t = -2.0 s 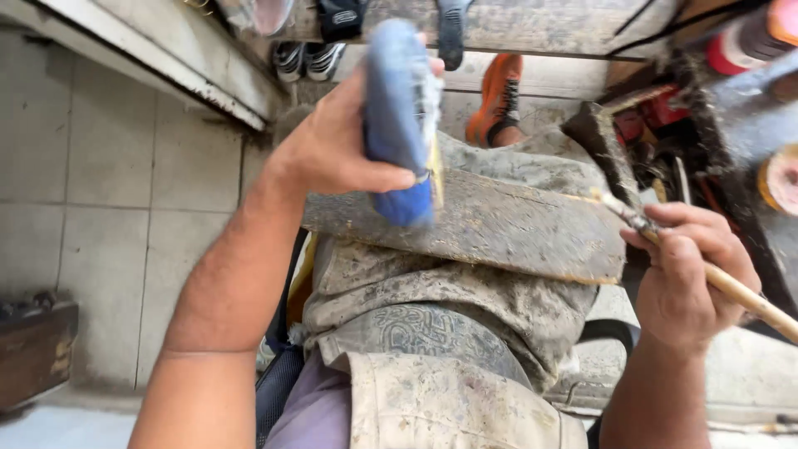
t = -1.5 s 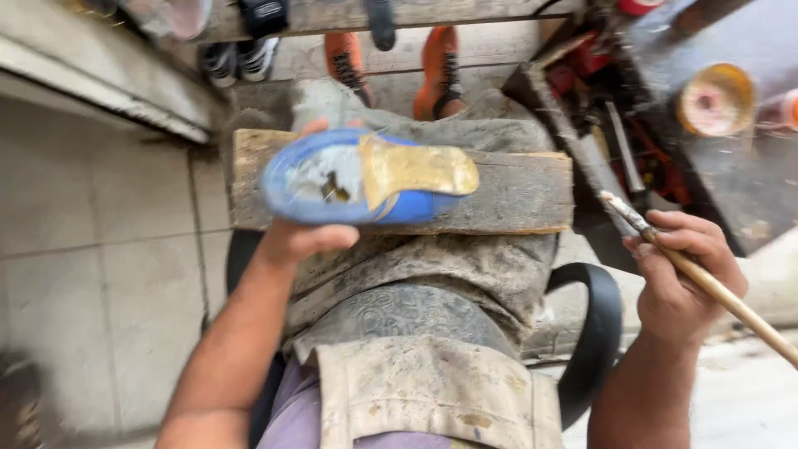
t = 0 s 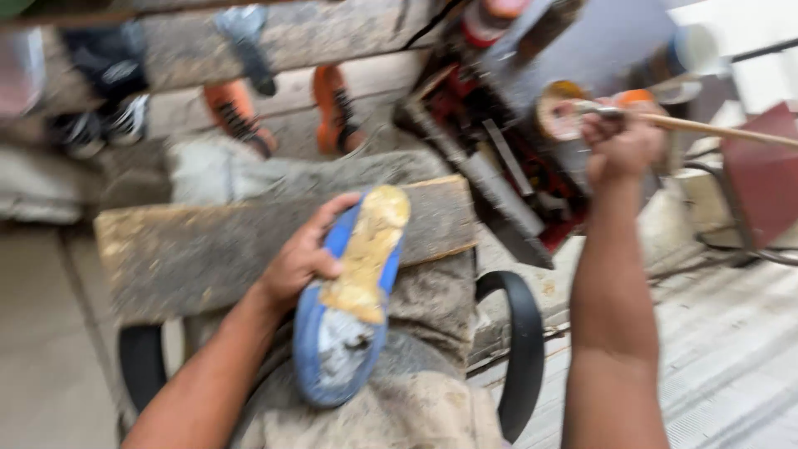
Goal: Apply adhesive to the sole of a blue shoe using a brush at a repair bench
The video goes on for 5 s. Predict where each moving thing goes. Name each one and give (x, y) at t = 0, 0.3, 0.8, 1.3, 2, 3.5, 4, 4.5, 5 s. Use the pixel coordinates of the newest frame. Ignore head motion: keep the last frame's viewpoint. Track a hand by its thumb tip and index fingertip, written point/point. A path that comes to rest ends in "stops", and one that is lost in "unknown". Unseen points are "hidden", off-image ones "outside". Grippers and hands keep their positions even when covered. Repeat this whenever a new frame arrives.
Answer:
long wooden-handled brush: (686, 126) (543, 210) (521, 199) (536, 201) (518, 189) (533, 165) (501, 177) (719, 139) (708, 67)
left hand: (338, 266)/(353, 195) (350, 236)/(359, 207) (354, 243)/(358, 206) (357, 246)/(358, 207) (357, 248)/(357, 208) (356, 248)/(357, 209) (356, 245)/(359, 207) (345, 263)/(358, 206) (346, 267)/(364, 208)
right hand: (629, 101)/(624, 106) (473, 226)/(497, 213) (408, 227)/(423, 218) (424, 214)/(441, 216) (416, 194)/(433, 194) (440, 177)/(457, 174) (394, 215)/(411, 207) (610, 118)/(621, 120) (581, 98)/(590, 97)

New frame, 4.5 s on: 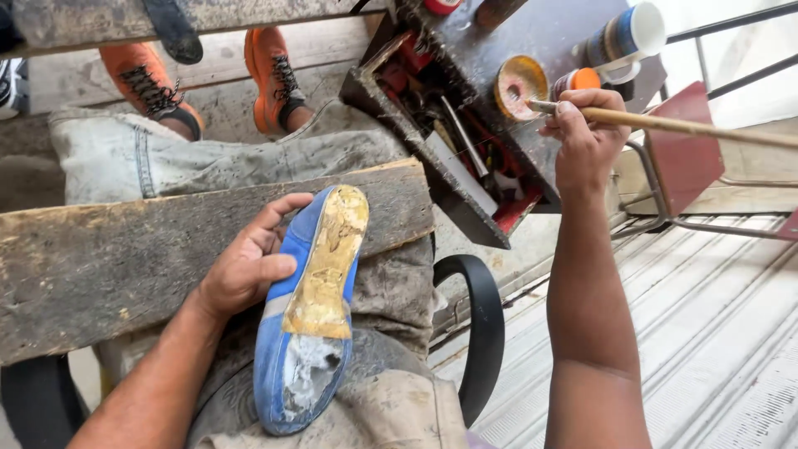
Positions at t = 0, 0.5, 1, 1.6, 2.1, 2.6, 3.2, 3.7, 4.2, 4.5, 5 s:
long wooden-handled brush: (667, 125) (654, 50) (654, 103) (460, 266) (466, 278) (485, 275) (498, 197) (461, 210) (613, 128) (577, 104) (689, 131)
right hand: (566, 100)/(577, 103) (535, 78)/(543, 77) (575, 75)/(580, 82) (355, 292)/(368, 284) (352, 301)/(356, 305) (364, 290)/(383, 285) (378, 231)/(390, 231) (337, 266)/(365, 257) (542, 187)/(547, 170) (550, 177)/(551, 160) (565, 100)/(580, 98)

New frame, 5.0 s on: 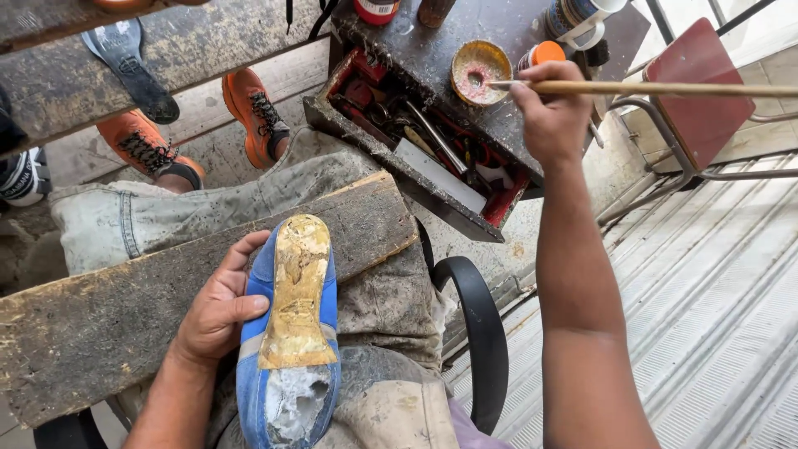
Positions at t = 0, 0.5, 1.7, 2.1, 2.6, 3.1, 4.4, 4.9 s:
blue shoe: (291, 331) (289, 329) (284, 324) (291, 325) (288, 324) (291, 326) (286, 325) (260, 313)
long wooden-handled brush: (648, 89) (555, 31) (289, 351) (287, 384) (290, 376) (221, 352) (544, 71) (525, 68)
left hand: (263, 306)/(271, 237) (260, 305)/(270, 236) (253, 306)/(261, 234) (268, 298)/(263, 231) (264, 299)/(259, 231) (267, 297)/(263, 230) (240, 313)/(218, 276) unknown
right hand: (513, 83)/(526, 78) (490, 68)/(498, 56) (309, 341)/(309, 332) (297, 327)/(309, 345) (291, 354)/(303, 351) (291, 282)/(310, 297) (526, 142)/(528, 131) (516, 103)/(542, 93)

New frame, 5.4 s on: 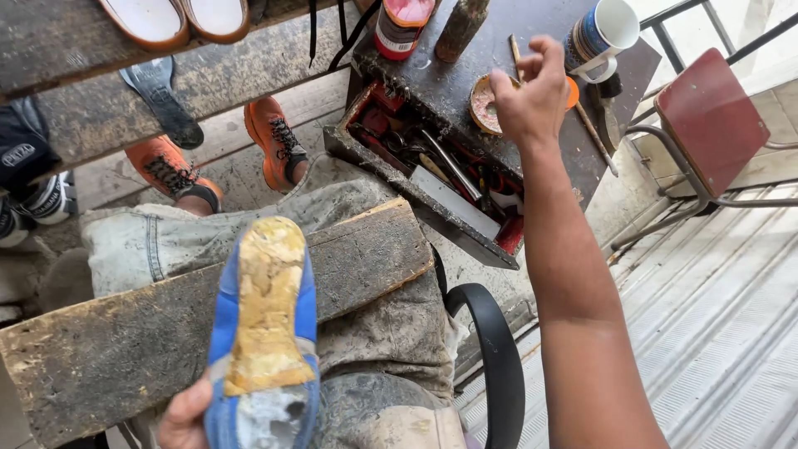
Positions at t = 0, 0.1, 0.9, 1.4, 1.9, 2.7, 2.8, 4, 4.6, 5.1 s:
blue shoe: (264, 334) (252, 324) (252, 320) (250, 322) (248, 326) (248, 323) (249, 323) (262, 327) (290, 357) (298, 363)
long wooden-handled brush: (515, 56) (515, 56) (515, 56) (515, 56) (515, 56) (515, 56) (515, 56) (541, 133) (666, 87) (645, 73)
dark brown glass bottle: (461, 27) (461, 27) (566, 99) (540, 109) (536, 107) (546, 117) (556, 109) (460, 46) stops
left hand: (197, 378)/(250, 331) (188, 366)/(243, 319) (194, 354)/(238, 296) (194, 359)/(233, 293) (189, 364)/(234, 284) (192, 360)/(235, 286) (192, 362)/(236, 287) (195, 369)/(233, 284) (225, 375)/(285, 350) (246, 375)/(270, 321)
right hand: (494, 70)/(527, 43) (478, 56)/(522, 15) (557, 116)/(562, 88) (563, 125)/(546, 100) (557, 126)/(542, 99) (536, 135)/(557, 102) (542, 121)/(561, 101) (550, 195)/(553, 179) (539, 114)/(541, 106) (538, 86)/(547, 91)

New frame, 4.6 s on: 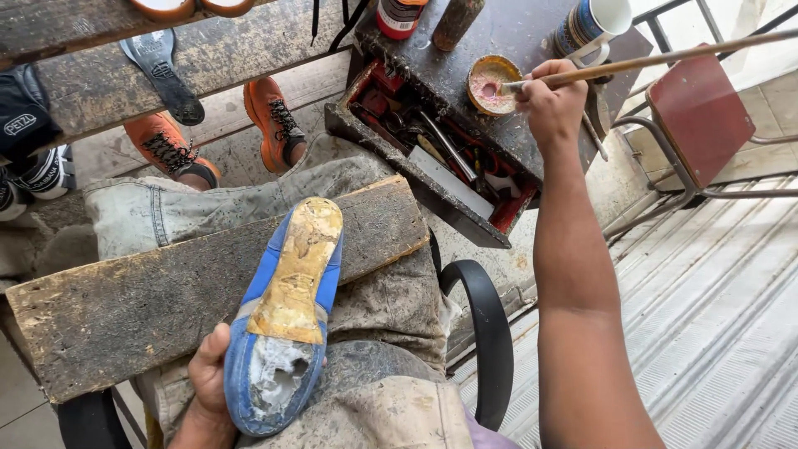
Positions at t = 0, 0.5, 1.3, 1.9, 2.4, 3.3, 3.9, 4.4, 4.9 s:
blue shoe: (286, 314) (293, 316) (311, 297) (306, 304) (307, 294) (290, 282) (262, 259) (263, 254) (244, 250)
long wooden-handled brush: (648, 61) (623, 51) (393, 334) (353, 353) (353, 418) (356, 355) (407, 362) (362, 382) (373, 404)
left hand: (223, 327)/(281, 308) (244, 323)/(267, 278) (268, 316)/(277, 271) (262, 320)/(276, 276) (266, 316)/(275, 275) (282, 305)/(265, 252) (266, 294)/(227, 242) (250, 247)/(230, 219) (250, 260)/(212, 217)
right hand: (530, 89)/(531, 81) (529, 63)/(538, 68) (356, 347)/(369, 320) (332, 326)/(345, 314) (311, 399)/(315, 402) (374, 298)/(383, 286) (366, 306)/(381, 292) (365, 286)/(381, 269) (372, 273)/(388, 256)

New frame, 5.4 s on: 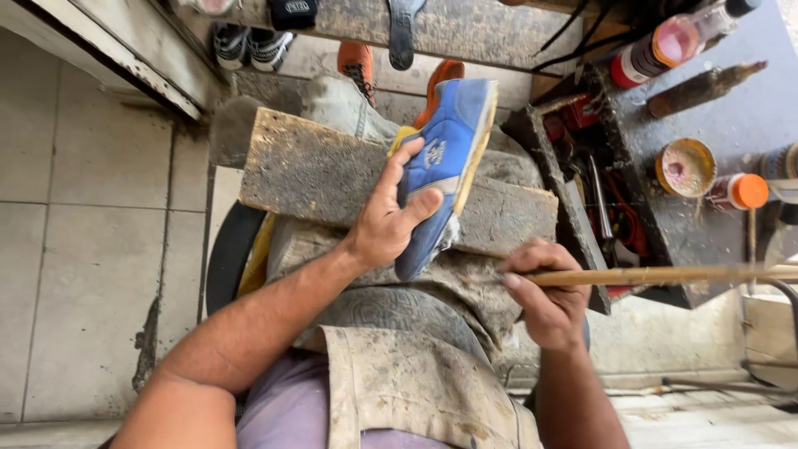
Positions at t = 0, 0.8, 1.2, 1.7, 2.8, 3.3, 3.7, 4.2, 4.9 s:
blue shoe: (445, 172) (437, 219) (439, 226) stops
long wooden-handled brush: (648, 276) (587, 290) (575, 295) (567, 314) (553, 332) (547, 344) (553, 331) (566, 292) (571, 262)
left hand: (441, 200)/(424, 147) (426, 230)/(416, 189) (433, 237)/(424, 199) (432, 237)/(423, 201) (433, 238)/(423, 202) (432, 236)/(422, 200) (431, 237)/(422, 200) (424, 237)/(419, 201) (408, 232)/(409, 200)
right hand: (503, 278)/(515, 269) (498, 268)/(521, 262) (488, 273)/(507, 270) (474, 284)/(493, 287) (460, 305)/(469, 312) (455, 307)/(459, 315) (461, 292)/(470, 301) (482, 265)/(495, 270) (481, 234)/(498, 240)

